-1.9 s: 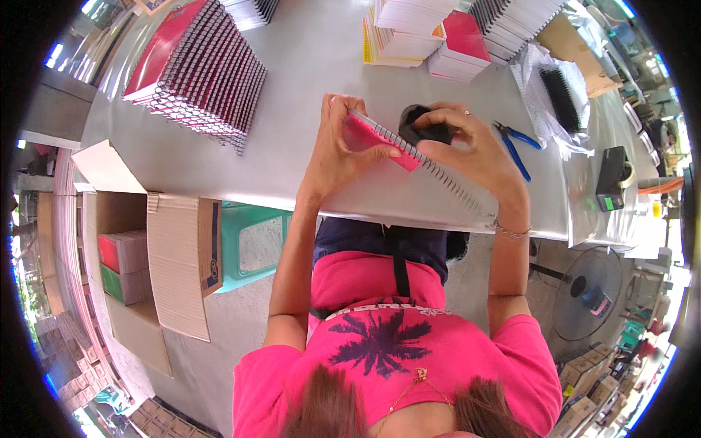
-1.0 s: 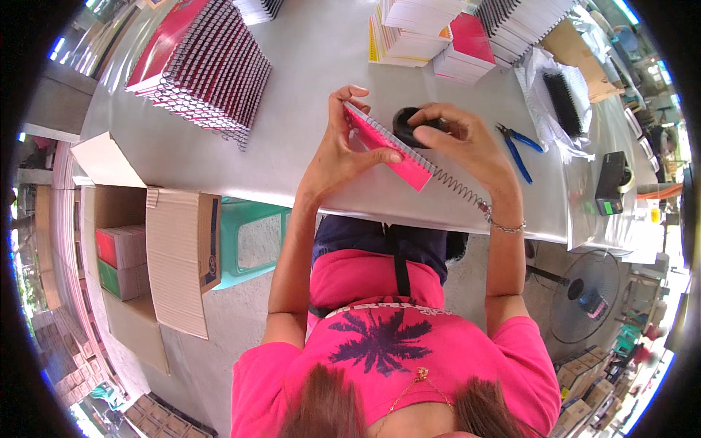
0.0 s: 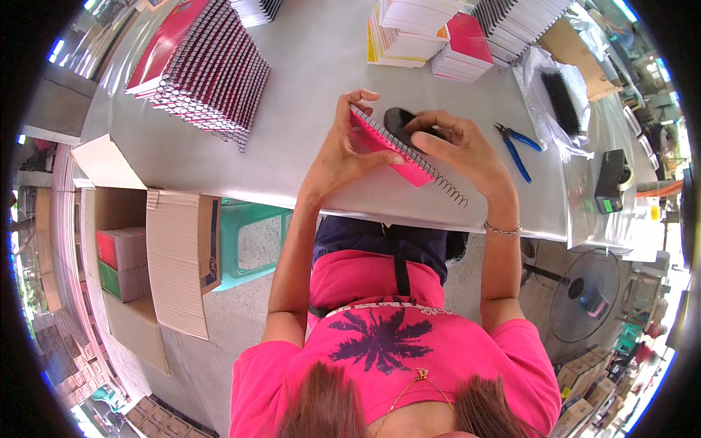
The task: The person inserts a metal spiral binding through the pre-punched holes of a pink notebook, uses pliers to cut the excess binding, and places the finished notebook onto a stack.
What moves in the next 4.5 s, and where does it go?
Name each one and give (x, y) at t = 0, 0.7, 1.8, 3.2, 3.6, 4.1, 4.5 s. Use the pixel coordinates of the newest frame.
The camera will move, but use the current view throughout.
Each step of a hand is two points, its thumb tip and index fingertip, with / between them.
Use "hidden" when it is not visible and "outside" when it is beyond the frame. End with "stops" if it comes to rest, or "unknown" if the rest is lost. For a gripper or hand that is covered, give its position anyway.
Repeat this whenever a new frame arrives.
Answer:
pink notebook: (392, 147) (423, 143) (422, 144) hidden (151, 31) (173, 13) (174, 19)
metal spiral coil: (412, 153) (439, 133) (431, 126) hidden (177, 36) (194, 14) (194, 19)
black rubber pad tool: (412, 128) (447, 99) stops
blue-handled pliers: (515, 143) (515, 143) (421, 169) (505, 141) (506, 141) (509, 152) (509, 152)
left hand: (399, 160)/(371, 96) (406, 134)/(388, 112) (396, 144)/(396, 127) (139, 10)/(132, 1) (123, 50)/(119, 55) (191, 32)/(155, 19) (204, 40)/(171, 11)
right hand: (423, 128)/(412, 122) (482, 123)/(502, 100) (408, 184)/(428, 157) (495, 146)/(507, 133) (497, 144)/(507, 130) (487, 99)/(490, 90) (462, 58)/(467, 39)

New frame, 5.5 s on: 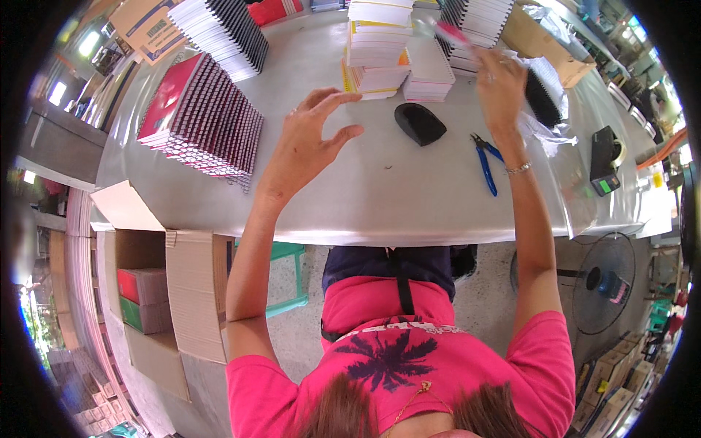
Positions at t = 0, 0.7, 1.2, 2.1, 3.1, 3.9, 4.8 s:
pink notebook: (458, 38) (432, 56) (432, 61) (429, 127) (388, 165) (387, 174) (370, 172)
left hand: (357, 130)/(354, 100) (329, 160)/(329, 138) (325, 165)/(324, 144) (358, 140)/(402, 155) (369, 166)/(372, 145) (394, 177)/(374, 165) (395, 178)/(355, 162)
right hand: (473, 66)/(472, 52) (444, 87)/(440, 64) (456, 87)/(444, 68) (490, 106)/(483, 93) (413, 178)/(416, 149) (525, 92)/(528, 83) (439, 164)/(432, 153)

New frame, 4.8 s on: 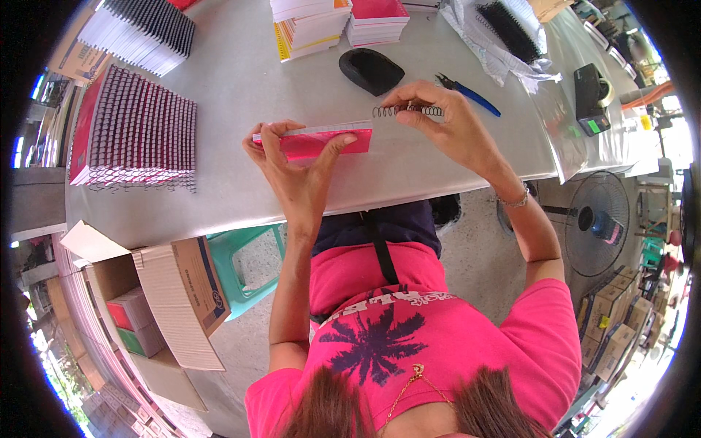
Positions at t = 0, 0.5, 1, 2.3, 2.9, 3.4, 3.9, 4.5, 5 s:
pink notebook: (314, 140) (313, 142) hidden (292, 140) (294, 140) (297, 139) (294, 142) (304, 145) (298, 149)
metal spiral coil: (414, 111) (407, 116) (406, 122) (391, 149) (367, 154) (362, 151) (349, 150) (355, 147) (342, 160)
black rubber pad tool: (371, 71) (371, 71) (371, 71) (351, 82) (346, 116) (338, 118) (324, 106) (329, 111) (313, 128)
right hand: (398, 115)/(388, 103) (395, 126)/(385, 110) (388, 128)/(385, 120) (359, 111)/(349, 78) (365, 151)/(348, 122) (358, 149)/(341, 119) (351, 149)/(332, 116) (343, 134)/(331, 109) (324, 148)/(315, 116)

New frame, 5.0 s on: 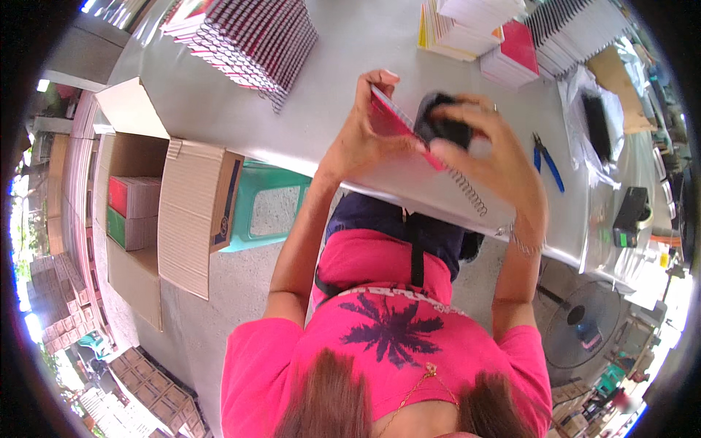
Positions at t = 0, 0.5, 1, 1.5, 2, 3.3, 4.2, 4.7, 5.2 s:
pink notebook: (403, 129) (412, 132) (413, 130) (420, 135) (422, 137) (420, 139) (423, 138) (438, 142) (451, 141)
metal spiral coil: (440, 160) (441, 151) (437, 147) (445, 147) (448, 138) (444, 141) (445, 137) (458, 134) (471, 132)
black rubber pad tool: (444, 122) (439, 108) (433, 111) (441, 119) (455, 110) (440, 111) (437, 111) (488, 92) (523, 115)
left hand: (422, 150)/(391, 79) (420, 148)/(395, 82) (417, 145)/(396, 81) (408, 121)/(403, 84) (415, 122)/(411, 85) (418, 123)/(416, 78) (414, 120)/(419, 82) (427, 125)/(430, 95) (437, 126)/(432, 113)
right hand: (438, 142)/(439, 112) (433, 132)/(432, 110) (428, 122)/(424, 109) (459, 123)/(441, 107) (477, 119)/(453, 101) (469, 90)/(442, 102) (451, 99)/(440, 109) (482, 95)/(490, 89) (542, 169)/(560, 159)

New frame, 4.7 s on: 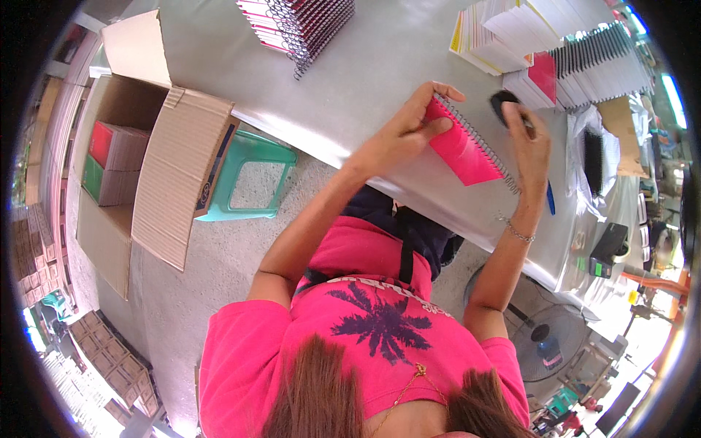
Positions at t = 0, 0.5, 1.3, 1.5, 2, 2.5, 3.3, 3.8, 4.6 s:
pink notebook: (461, 143) (475, 146) (480, 147) (479, 148) (478, 138) hidden outside stops
pink notebook: (542, 77) (542, 77) (542, 77) (542, 77) (542, 77) (542, 77) (542, 77) (542, 77) (494, 136)
metal spiral coil: (480, 141) (493, 142) (486, 134) (486, 133) (488, 120) (438, 41) outside stops
black rubber pad tool: (508, 109) (534, 137) stops
blue-handled pliers: (549, 195) (544, 190) (465, 165) (461, 166) (465, 184) (549, 196) stops
left hand: (451, 126)/(459, 98) (461, 129)/(457, 115) (448, 134)/(449, 121) (447, 135)/(447, 124) (434, 126)/(444, 112) unknown
right hand: (502, 110)/(508, 107) (537, 191)/(554, 186) (437, 184)/(473, 159) (435, 182)/(466, 159) (472, 180)/(451, 175) (551, 186)/(554, 181) (545, 92)/(542, 96) (544, 78)/(532, 86) (526, 144)/(526, 125)

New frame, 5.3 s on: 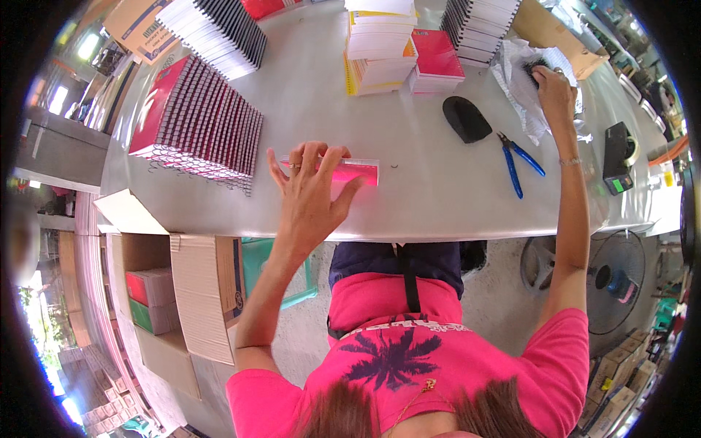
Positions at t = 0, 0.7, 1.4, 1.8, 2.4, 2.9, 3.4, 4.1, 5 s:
pink notebook: (334, 172) (340, 167) (339, 168) (341, 168) (345, 164) (358, 164) (351, 163) (351, 162) (354, 167)
metal spiral coil: hidden (429, 152) (427, 160) (426, 152) (425, 184) (433, 194) (421, 196) (417, 205) (387, 187)
black rubber pad tool: (467, 119) (467, 119) (467, 119) (467, 119) (467, 117) (435, 133) (408, 158) (397, 194) (379, 183)
left hand: (355, 179)/(341, 161) (378, 168)/(351, 154) (379, 166)/(350, 153) (370, 162)/(323, 135) (373, 177)/(324, 147) (389, 181)/(335, 143) (383, 180)/(330, 145) (380, 185)/(330, 147) (378, 187)/(329, 139)
right hand: (537, 75)/(534, 71) (410, 162)/(400, 146) (396, 161)/(401, 154) (385, 160)/(389, 153) (467, 140)/(463, 109) (450, 141)/(438, 131) (417, 174)/(412, 152) (411, 206)/(392, 178) (391, 201)/(373, 168)

